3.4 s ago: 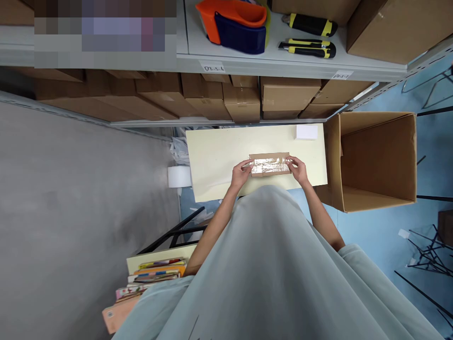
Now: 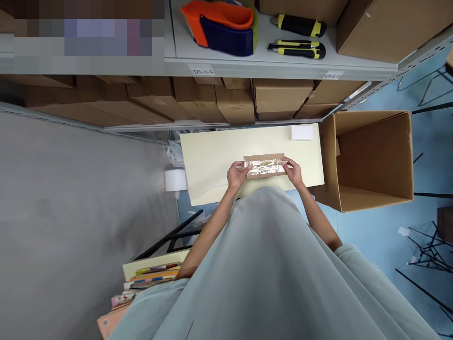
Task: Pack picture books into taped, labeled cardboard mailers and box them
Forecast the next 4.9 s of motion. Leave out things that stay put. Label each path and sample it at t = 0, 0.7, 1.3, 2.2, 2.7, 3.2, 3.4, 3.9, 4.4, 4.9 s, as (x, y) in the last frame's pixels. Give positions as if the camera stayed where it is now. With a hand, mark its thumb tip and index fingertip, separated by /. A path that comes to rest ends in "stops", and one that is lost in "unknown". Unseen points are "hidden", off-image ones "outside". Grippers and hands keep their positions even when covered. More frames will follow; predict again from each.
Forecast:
orange and blue tape dispenser: (220, 26) (220, 26) (220, 26) (220, 26) (220, 26) (220, 26) (220, 26) (223, 26) (229, 42) (266, 165)
left hand: (251, 166)/(244, 164) (262, 177)/(260, 162) (257, 179)/(259, 171) (256, 179)/(260, 176) (255, 176)/(259, 167) (253, 173)/(258, 164) (252, 170)/(256, 162) (213, 23)/outside (212, 83)/(199, 61) (239, 168)/(240, 159)
right hand: (282, 162)/(281, 161) (278, 167)/(277, 161) (282, 157)/(279, 159) (278, 166)/(275, 163) (272, 161)/(270, 157) (235, 115)/(237, 108) (242, 114)/(243, 93) (209, 32)/(229, 16) (225, 61)/(235, 44) (261, 181)/(268, 170)

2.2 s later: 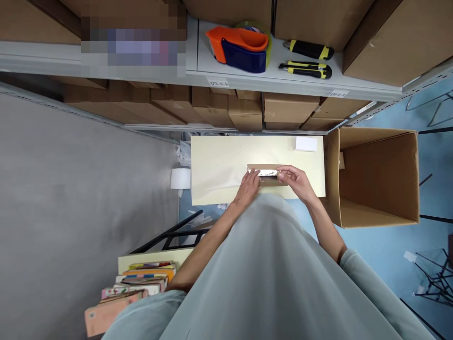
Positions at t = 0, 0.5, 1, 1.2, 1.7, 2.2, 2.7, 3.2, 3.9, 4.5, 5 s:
orange and blue tape dispenser: (239, 47) (239, 47) (239, 47) (239, 47) (239, 46) (244, 59) (267, 173) (266, 182) (265, 190) (267, 193) (271, 175)
left hand: (257, 185)/(261, 182) (257, 182)/(262, 174) (255, 179)/(261, 171) (254, 176)/(259, 168) (231, 47)/(218, 20) (225, 95)/(215, 76) (241, 173)/(243, 164) (243, 178)/(247, 175) (243, 187)/(244, 188) (241, 189)/(242, 191) (233, 177)/(234, 178)
right hand: (278, 175)/(276, 172) (272, 170)/(272, 166) (243, 123)/(246, 118) (250, 123)/(252, 104) (227, 53)/(246, 39) (239, 76)/(249, 62) (261, 187)/(269, 177) (262, 197)/(270, 187) (263, 203)/(271, 195) (264, 203)/(272, 196) (263, 186)/(277, 182)

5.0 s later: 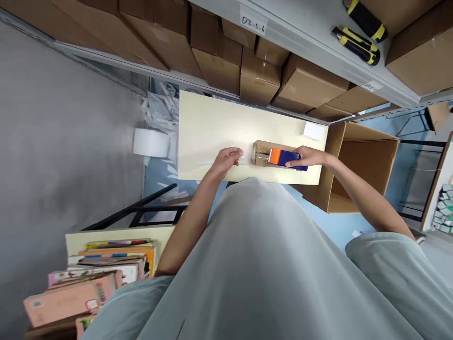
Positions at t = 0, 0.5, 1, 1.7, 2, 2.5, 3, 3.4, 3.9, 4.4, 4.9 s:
brown cardboard mailer: (270, 154) (270, 154) (274, 156) (280, 157) (281, 157) (279, 157) (281, 156) (279, 158) (279, 158) (279, 158) (275, 156)
orange and blue tape dispenser: (287, 159) (285, 158) (283, 159) (299, 163) (320, 165) (305, 163) (305, 161) (309, 143) outside (289, 1) outside
left hand: (243, 154)/(242, 155) (254, 154)/(250, 155) (265, 168)/(258, 147) (271, 164)/(265, 142) (273, 163)/(264, 142) (272, 165)/(262, 141) (276, 169)/(264, 141) (307, 178)/(322, 143) (290, 51)/outside (284, 59)/(296, 6) (282, 173)/(284, 155)
right hand: (284, 169)/(293, 167) (279, 167)/(289, 165) (277, 166)/(285, 164) (297, 170)/(305, 170) (321, 173)/(327, 173) (308, 169)/(311, 168) (306, 166)/(306, 163) (315, 151)/(318, 146) (307, 14)/outside (304, 11)/outside (284, 155)/(288, 144)

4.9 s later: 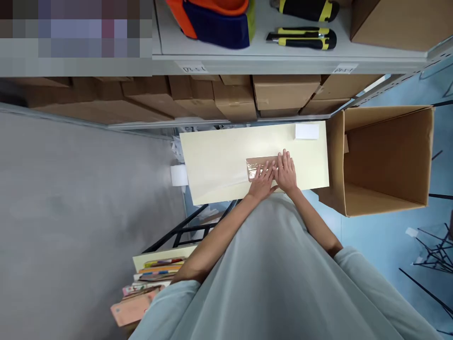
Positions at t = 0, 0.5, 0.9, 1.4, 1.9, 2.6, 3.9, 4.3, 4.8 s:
white shipping label: hidden hidden hidden hidden hidden (306, 129) (285, 128) (286, 129) (288, 124)
left hand: (277, 184)/(277, 166) (260, 174)/(244, 162) (252, 168)/(252, 163) (256, 173)/(254, 170) (251, 169)/(251, 168) (298, 135)/(299, 136) (280, 135)/(278, 137) (278, 133)/(276, 137) (279, 128)/(278, 131)
right hand: (273, 167)/(278, 154) (286, 159)/(291, 152) (291, 167)/(289, 160) (288, 176)/(292, 172) (295, 170)/(297, 168) (315, 138)/(315, 133) (298, 138)/(297, 135) stops

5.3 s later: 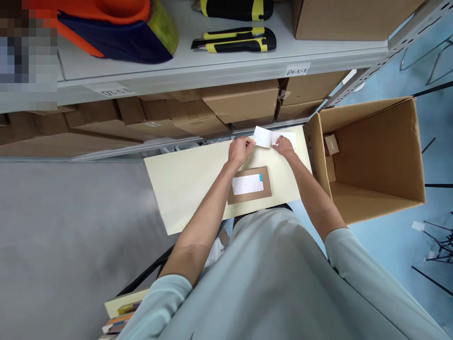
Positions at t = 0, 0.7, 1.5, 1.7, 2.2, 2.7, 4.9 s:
white shipping label: (263, 138) (251, 186) (212, 266) (193, 282) (185, 280) (194, 259) (123, 233)
left hand: (253, 142)/(253, 146) (239, 194)/(236, 196) (184, 269)/(194, 257) (158, 278)/(175, 264) (157, 274)/(158, 269) (170, 271)/(167, 269) (48, 193)/(55, 186)
right hand: (273, 147)/(275, 145) (262, 149)/(266, 151) (207, 257)/(237, 241) (184, 273)/(220, 250) (166, 277)/(204, 253) (180, 248)/(201, 231) (118, 239)/(153, 230)

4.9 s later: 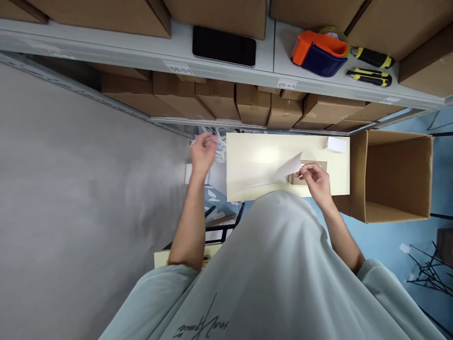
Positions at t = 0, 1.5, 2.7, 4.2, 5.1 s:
white shipping label: (289, 168) (321, 180) (307, 169) stops
left hand: (223, 136)/(219, 133) (320, 175)/(314, 178) (310, 173)/(308, 178) (303, 186)/(301, 171) (299, 186)/(301, 175)
right hand: (300, 167)/(301, 172) (333, 179)/(332, 183) (312, 161)/(309, 163) (318, 185)/(317, 173) (316, 186)/(313, 175)

